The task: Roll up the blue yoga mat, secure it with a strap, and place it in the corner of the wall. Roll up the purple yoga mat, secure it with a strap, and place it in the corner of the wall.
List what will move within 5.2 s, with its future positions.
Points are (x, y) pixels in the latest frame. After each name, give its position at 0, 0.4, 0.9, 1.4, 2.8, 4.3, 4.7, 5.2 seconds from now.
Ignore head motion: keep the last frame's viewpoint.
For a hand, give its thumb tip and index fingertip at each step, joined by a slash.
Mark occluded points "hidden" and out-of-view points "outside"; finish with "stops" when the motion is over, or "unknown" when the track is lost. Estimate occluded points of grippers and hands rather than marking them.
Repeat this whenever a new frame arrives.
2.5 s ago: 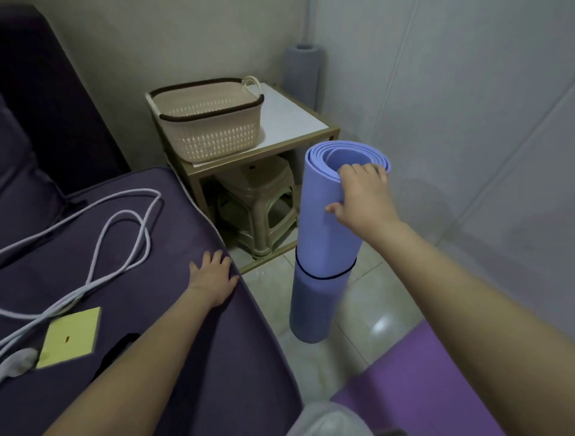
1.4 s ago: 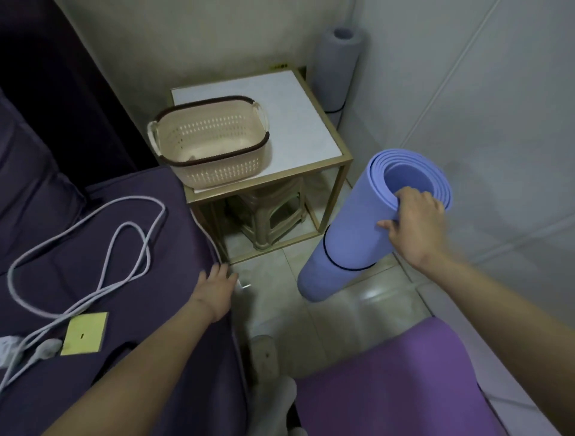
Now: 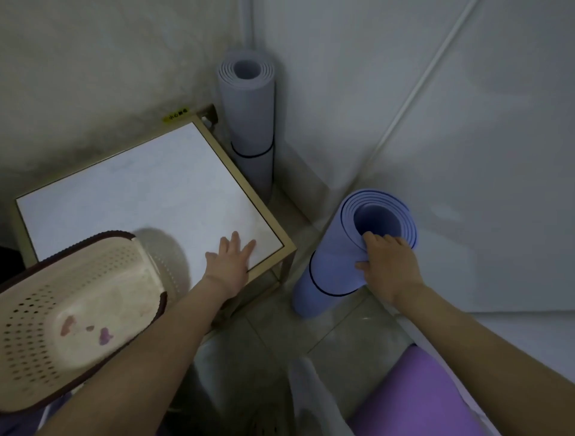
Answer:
blue yoga mat: (343, 252) (328, 192) (290, 151) (279, 144) (402, 407) stops
purple yoga mat: (415, 400) (415, 400) (415, 400) (415, 400) (415, 400) outside outside outside
left hand: (244, 266)/(253, 233) (247, 230)/(251, 203) (237, 198)/(237, 174) (239, 195)/(236, 171) (224, 308)/(238, 266) outside/(352, 425) (380, 433)/(371, 431) outside/(393, 432)
right hand: (355, 252)/(363, 240) (345, 204)/(352, 182) (299, 138)/(303, 126) (296, 133)/(286, 118) (294, 278)/(275, 249) outside outside/(395, 428) (425, 427)/(417, 401)

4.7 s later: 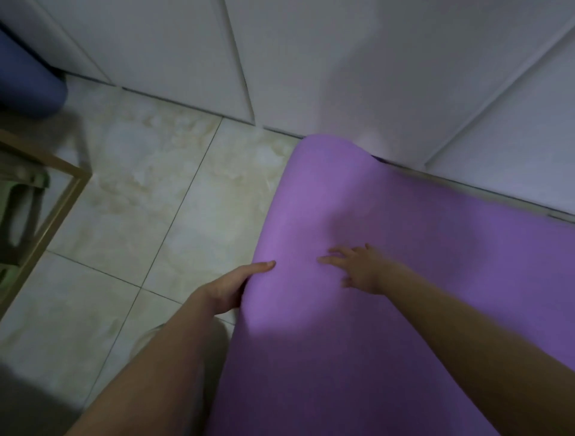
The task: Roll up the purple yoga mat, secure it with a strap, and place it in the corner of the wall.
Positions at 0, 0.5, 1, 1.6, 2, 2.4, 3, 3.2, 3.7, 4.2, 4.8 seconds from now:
purple yoga mat: (386, 315) (407, 328) (463, 396) outside hidden hidden hidden hidden hidden hidden hidden
left hand: (275, 266)/(280, 276) (294, 262)/(287, 249) (320, 272)/(311, 245) (394, 404)/(378, 359) outside outside outside unknown
right hand: (338, 280)/(317, 253) (329, 210)/(290, 178) (390, 253)/(381, 230) (516, 387)/(483, 321) outside outside unknown

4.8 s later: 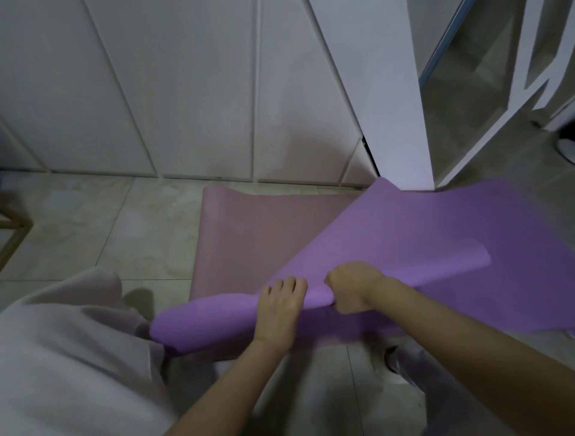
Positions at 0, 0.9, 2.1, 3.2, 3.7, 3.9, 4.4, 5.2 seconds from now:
purple yoga mat: (368, 256) (394, 272) (394, 277) (411, 291) (418, 297) (429, 303) (431, 303) (434, 313)
left hand: (291, 305)/(300, 295) (334, 324)/(337, 301) (330, 331)/(328, 304) (342, 355)/(348, 322) (360, 356)/(369, 320) (368, 360)/(379, 327) (367, 382)/(369, 329) (387, 370)/(395, 329)
right hand: (335, 295)/(332, 287) (376, 312)/(367, 300) (364, 328)/(361, 309) (388, 336)/(377, 317) (398, 356)/(394, 327) (417, 377)/(411, 331) (413, 354)/(405, 326) (422, 359)/(417, 327)

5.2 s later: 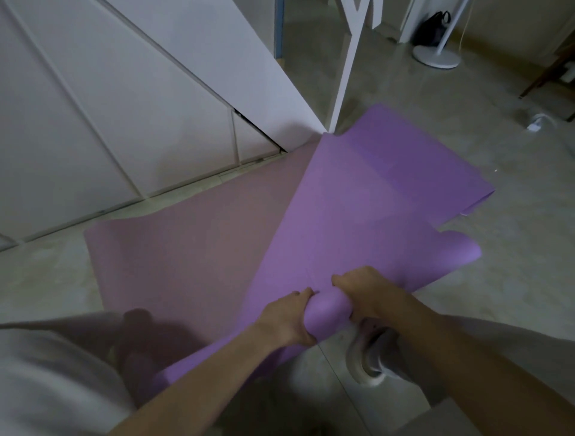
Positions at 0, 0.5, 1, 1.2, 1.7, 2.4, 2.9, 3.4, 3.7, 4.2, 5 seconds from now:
purple yoga mat: (341, 261) (336, 261) (342, 267) (334, 265) (332, 272) (339, 274) (339, 286) (338, 288) (333, 287) (334, 289) (320, 275)
left hand: (318, 336)/(316, 292) (314, 339)/(308, 297) (316, 348)/(314, 306) (308, 333)/(303, 289) (318, 356)/(310, 295) (329, 338)/(317, 285) (308, 374)/(311, 306) (327, 346)/(326, 292) (307, 359)/(305, 294) (298, 331)/(307, 277) (277, 314)/(291, 270)
right hand: (346, 307)/(334, 279) (347, 319)/(335, 299) (345, 321)/(330, 287) (338, 312)/(325, 281) (356, 310)/(345, 291) (358, 307)/(340, 278) (357, 331)/(342, 300) (374, 353)/(352, 295) (351, 310)/(339, 275) (349, 319)/(340, 287) (331, 297)/(326, 263)

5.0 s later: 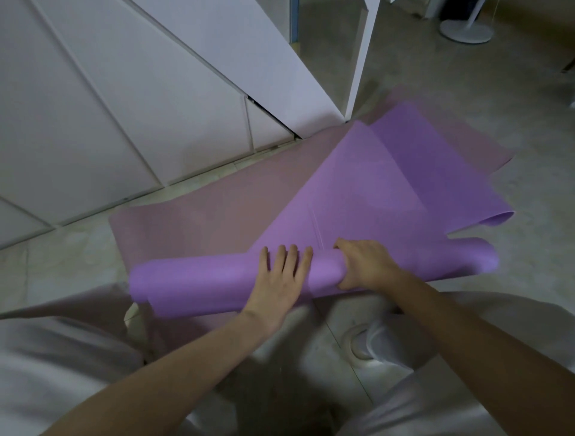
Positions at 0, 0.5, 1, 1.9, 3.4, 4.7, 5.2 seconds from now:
purple yoga mat: (327, 256) (319, 263) (315, 269) (310, 265) (334, 269) (332, 261) (335, 272)
left hand: (284, 294)/(298, 251) (288, 301)/(300, 248) (298, 305)/(303, 250) (301, 295)/(299, 246) (324, 309)/(314, 257) (317, 296)/(317, 240) (307, 336)/(312, 265)
right hand: (338, 278)/(334, 245) (325, 294)/(318, 260) (328, 289)/(318, 252) (326, 285)/(312, 243) (353, 287)/(336, 246) (350, 274)/(333, 237) (345, 289)/(333, 252)

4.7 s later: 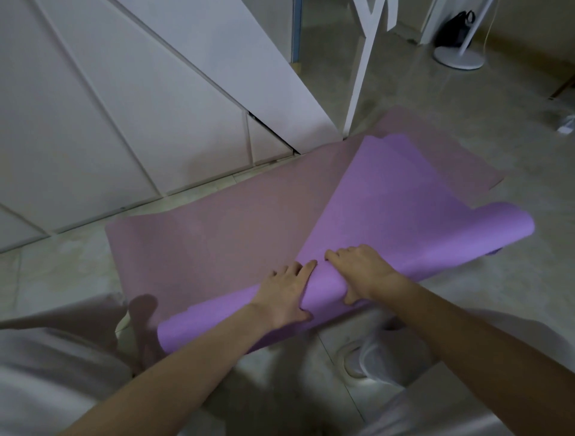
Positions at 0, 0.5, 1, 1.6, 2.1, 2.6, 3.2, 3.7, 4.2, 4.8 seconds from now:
purple yoga mat: (327, 277) (330, 288) (327, 291) (329, 289) (322, 289) (327, 287) (321, 291) (326, 288) (329, 292) (349, 298)
left hand: (311, 311)/(312, 255) (300, 352)/(307, 279) (310, 323)/(319, 269) (303, 345)/(307, 279) (316, 327)/(311, 258) (316, 323)/(303, 261) (307, 319)/(305, 261) (313, 323)/(308, 262) (314, 346)/(307, 279) (330, 322)/(336, 263)
right hand: (344, 290)/(328, 253) (340, 305)/(328, 268) (351, 307)/(328, 260) (344, 292)/(320, 254) (338, 306)/(314, 261) (346, 286)/(320, 251) (335, 302)/(311, 264) (350, 296)/(328, 257) (344, 300)/(323, 261) (371, 311)/(351, 261)

